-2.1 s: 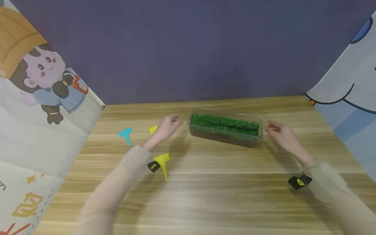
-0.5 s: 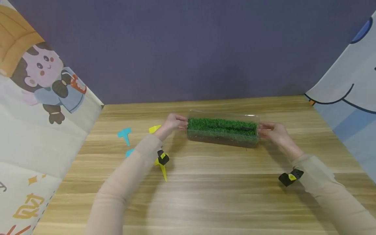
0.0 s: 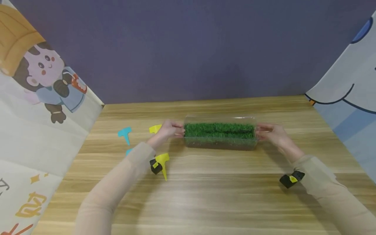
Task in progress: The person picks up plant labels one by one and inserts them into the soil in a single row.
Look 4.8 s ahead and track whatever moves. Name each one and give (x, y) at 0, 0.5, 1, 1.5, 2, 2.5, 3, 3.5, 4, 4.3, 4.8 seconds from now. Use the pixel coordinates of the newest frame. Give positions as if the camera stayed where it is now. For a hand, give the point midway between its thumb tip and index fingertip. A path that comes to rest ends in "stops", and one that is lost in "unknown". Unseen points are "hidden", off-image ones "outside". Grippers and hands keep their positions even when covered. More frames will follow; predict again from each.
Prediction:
clear planter box with artificial grass: (220, 133) (218, 137) (216, 141) stops
left hand: (185, 129) (182, 135) (179, 140) (179, 141) (179, 142) (173, 144) (168, 151) (168, 157) (168, 159) (167, 159) (164, 156)
right hand: (260, 128) (259, 131) (257, 135) stops

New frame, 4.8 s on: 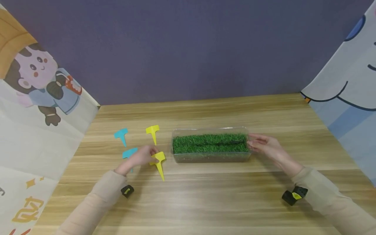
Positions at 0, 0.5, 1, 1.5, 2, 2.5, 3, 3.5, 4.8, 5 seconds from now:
yellow T-shaped plant label: (159, 162) (159, 160) (159, 154) (165, 143) (178, 135) (198, 131) (217, 132) (230, 132) (236, 136) (236, 136)
left hand: (159, 159) (158, 154) (158, 147) (164, 136) (180, 128) (201, 124) (221, 125) (235, 127) (242, 132) (242, 132)

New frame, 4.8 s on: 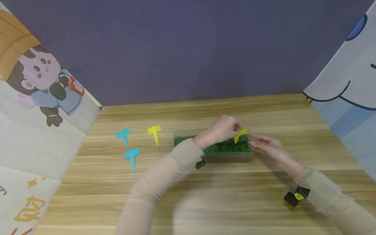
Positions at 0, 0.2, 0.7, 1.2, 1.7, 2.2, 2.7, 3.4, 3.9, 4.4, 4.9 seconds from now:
left hand: (243, 132) (244, 132) (243, 133) (244, 136) (244, 134) (245, 137) (233, 132) (206, 124) (187, 121) (173, 121) (165, 122)

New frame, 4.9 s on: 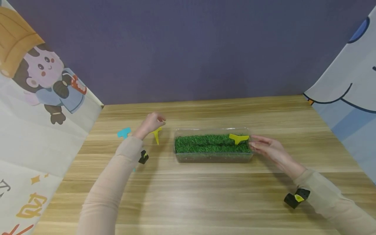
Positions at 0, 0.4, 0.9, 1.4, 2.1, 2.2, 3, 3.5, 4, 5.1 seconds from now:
yellow T-shaped plant label: (156, 133) (156, 133) (156, 133) (156, 131) (156, 132) (156, 132) (155, 129) (157, 128) (162, 126) (210, 88)
left hand: (166, 121) (162, 123) (161, 126) (158, 129) (158, 132) (157, 132) (155, 126) (156, 123) (159, 121) (178, 109)
right hand: (255, 141) (255, 141) (256, 141) (255, 141) (255, 141) (255, 141) (255, 141) (255, 141) (255, 141) (255, 134)

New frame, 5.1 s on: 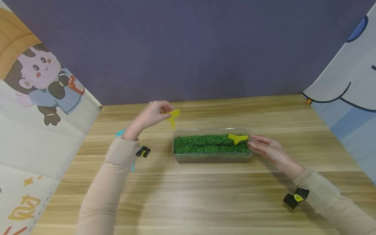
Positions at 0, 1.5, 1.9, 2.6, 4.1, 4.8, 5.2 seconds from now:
yellow T-shaped plant label: (172, 117) (206, 136) (213, 140) (215, 145) (214, 152) (216, 149) (218, 144)
left hand: (174, 114) (210, 132) (217, 137) (220, 143) (218, 150) (220, 146) (222, 140)
right hand: (252, 141) (249, 155) (251, 154) (252, 154) (251, 159) (252, 154) (254, 148)

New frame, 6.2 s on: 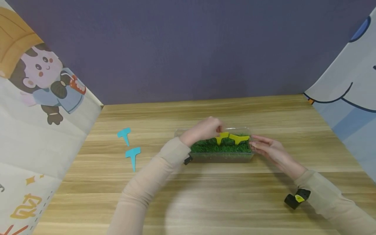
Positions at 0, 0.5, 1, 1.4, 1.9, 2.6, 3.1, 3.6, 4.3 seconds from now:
left hand: (223, 134) (225, 137) (223, 138) (213, 139) (199, 135) (175, 136) (154, 139) (141, 144) (134, 151)

